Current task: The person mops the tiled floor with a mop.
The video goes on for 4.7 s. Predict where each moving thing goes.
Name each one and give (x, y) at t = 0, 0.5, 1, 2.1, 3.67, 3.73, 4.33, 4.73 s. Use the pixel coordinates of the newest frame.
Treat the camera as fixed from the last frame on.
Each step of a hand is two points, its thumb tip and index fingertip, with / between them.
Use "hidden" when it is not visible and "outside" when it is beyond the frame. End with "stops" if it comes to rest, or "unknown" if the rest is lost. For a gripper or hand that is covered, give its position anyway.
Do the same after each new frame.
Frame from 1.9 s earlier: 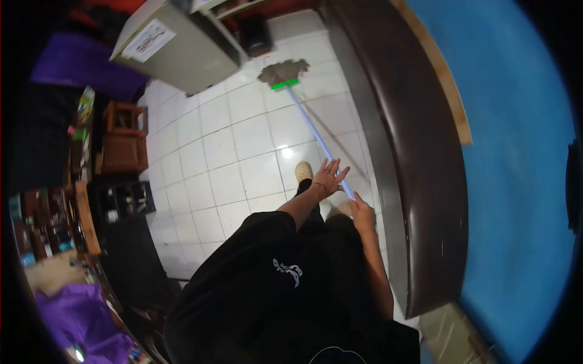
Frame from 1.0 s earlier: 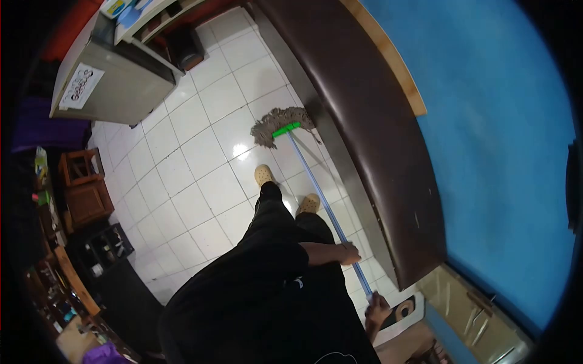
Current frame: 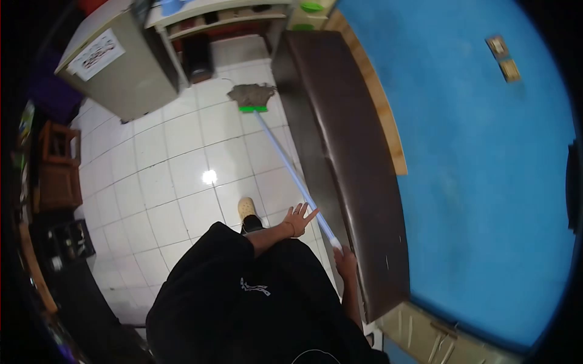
string mop with blue handle: (278, 147) (304, 239) (288, 172) (304, 201) (287, 193) (296, 202) (293, 212) (225, 156)
left hand: (301, 229)/(316, 208) (315, 284)/(322, 284) (308, 213)/(313, 206) (329, 249)/(336, 245) (314, 221)/(315, 216) (319, 231)/(321, 226) (317, 238)/(316, 235) (257, 181)/(251, 167)
right hand: (335, 250)/(337, 251) (373, 361)/(368, 360) (366, 275)/(362, 277) (398, 301)/(398, 299) (383, 269)/(377, 270) (394, 279)/(389, 281) (406, 295)/(399, 293) (308, 204)/(307, 205)

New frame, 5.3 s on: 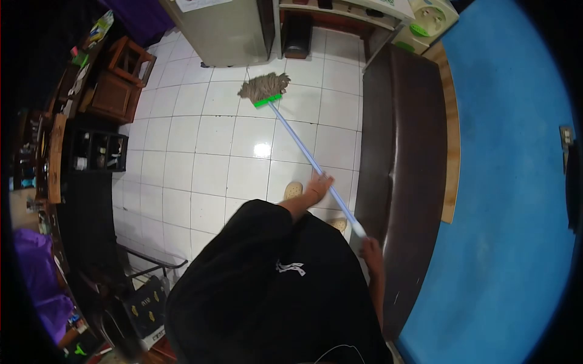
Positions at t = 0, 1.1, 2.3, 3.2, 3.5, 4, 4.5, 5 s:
string mop with blue handle: (299, 143) (298, 154) (342, 282) (257, 231) (262, 255) (272, 311) (271, 287) (267, 267)
left hand: (326, 189)/(331, 182) (334, 199)/(333, 188) (357, 307)/(360, 302) (277, 278)/(283, 262) (296, 296)/(305, 287) (288, 338)/(291, 331) (283, 299)/(287, 294) (270, 290)/(281, 278)
right hand: (364, 240)/(362, 245) (377, 228)/(371, 235) (402, 357)/(399, 353) (291, 294)/(296, 293) (323, 324)/(324, 324) outside (301, 353)/(302, 349) (288, 327)/(292, 316)

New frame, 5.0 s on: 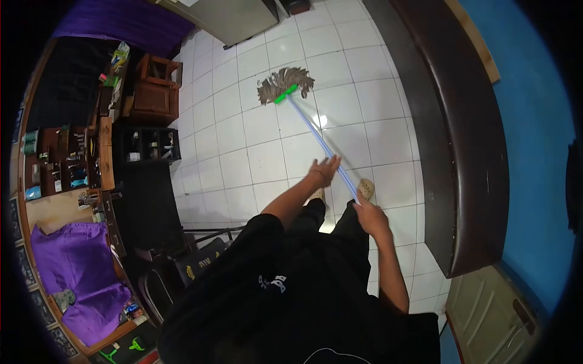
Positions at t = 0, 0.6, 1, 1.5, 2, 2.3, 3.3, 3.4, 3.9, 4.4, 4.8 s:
string mop with blue handle: (313, 130) (347, 238) (344, 216) (323, 145) (341, 206) (344, 258) (391, 147) (397, 161) (403, 276) (404, 227) (402, 136)
left hand: (329, 177)/(339, 158) (358, 281)/(369, 273) (357, 257)/(363, 250) (329, 198)/(337, 179) (353, 255)/(363, 248) (339, 312)/(350, 309) (378, 211)/(390, 189) (391, 228)/(402, 206) (382, 308)/(388, 309) (387, 258)/(393, 255) (392, 212)/(404, 187)
right hand: (357, 207)/(360, 192) outside/(365, 359) (360, 342)/(366, 337) (338, 218)/(344, 210) (360, 307)/(369, 300) outside/(342, 363) (394, 218)/(398, 208) (406, 238)/(410, 227) outside (396, 327)/(405, 316) (404, 204)/(407, 194)

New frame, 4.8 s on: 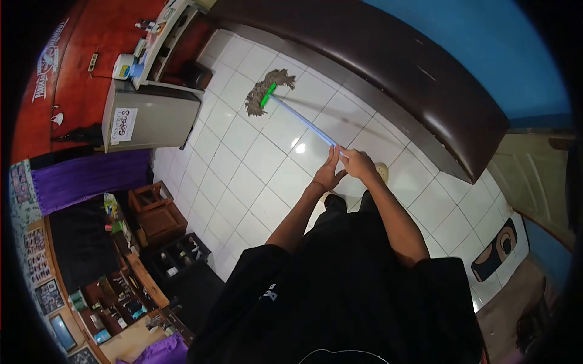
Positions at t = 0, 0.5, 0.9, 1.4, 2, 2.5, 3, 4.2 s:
string mop with blue handle: (296, 115) (366, 164) (407, 210) (373, 123) (325, 94) (428, 176) (424, 169) (373, 122)
left hand: (346, 172)/(337, 145) (404, 209)/(414, 194) (410, 250)/(416, 247) (391, 172)/(393, 155) (375, 180)/(370, 163) (428, 225)/(448, 204) (424, 202)/(429, 197) (409, 183)/(407, 165)
right hand: (343, 158)/(342, 149) (440, 245)/(444, 232) (441, 321)/(446, 315) (437, 186)/(440, 180) (395, 133)/(396, 129) (485, 266)/(487, 264) (473, 253)/(475, 249) (440, 192)/(440, 182)

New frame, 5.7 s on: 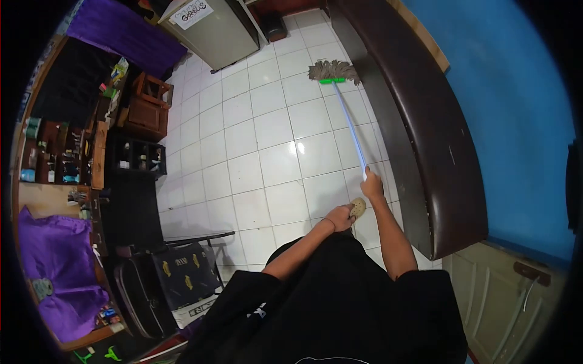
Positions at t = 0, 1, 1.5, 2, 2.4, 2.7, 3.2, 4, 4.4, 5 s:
string mop with blue handle: (345, 111) (337, 234) (310, 127) (290, 124) (302, 201) (318, 241) (325, 211) (250, 118) (251, 156) (296, 244)
left hand: (356, 218)/(354, 207) (349, 283)/(367, 274) (327, 223)/(325, 208) (318, 223)/(304, 202) (353, 256)/(360, 247) (365, 288)/(367, 280) (372, 251)/(374, 248) (289, 195)/(280, 184) (310, 224)/(300, 203) (346, 274)/(346, 262)
right hand: (367, 180)/(367, 166) (373, 336)/(383, 325) (344, 179)/(347, 163) (318, 180)/(323, 160) (355, 294)/(355, 266) (371, 338)/(379, 323) (394, 300)/(399, 289) (282, 153)/(283, 142) (308, 213)/(305, 198) (350, 333)/(352, 320)

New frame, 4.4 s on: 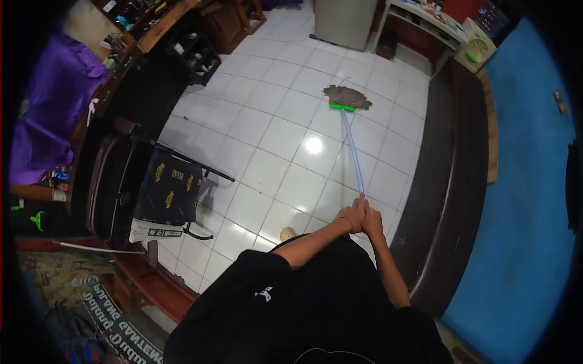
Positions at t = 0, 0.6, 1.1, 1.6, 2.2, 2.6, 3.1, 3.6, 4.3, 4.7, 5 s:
string mop with blue handle: (350, 136) (343, 233) (349, 175) (347, 98) (365, 144) (389, 189) (362, 142) (323, 103) (304, 184) (298, 189) (293, 148)
left hand: (359, 224)/(360, 202) (360, 282)/(364, 271) (353, 219)/(362, 206) (352, 186)/(351, 171) (373, 196)/(385, 184) (388, 228)/(388, 221) (362, 177)/(364, 166) (328, 159)/(328, 144) (317, 234)/(321, 229) (320, 240)/(319, 235) (311, 191)/(315, 187)
right hand: (362, 214)/(366, 201) (372, 331)/(380, 320) (374, 251)/(381, 238) (359, 142)/(363, 134) (398, 227)/(400, 209) (445, 264)/(450, 247) (406, 194)/(408, 186) (339, 160)/(338, 153) (329, 283)/(338, 263) (320, 278)/(328, 271) (310, 223)/(318, 216)

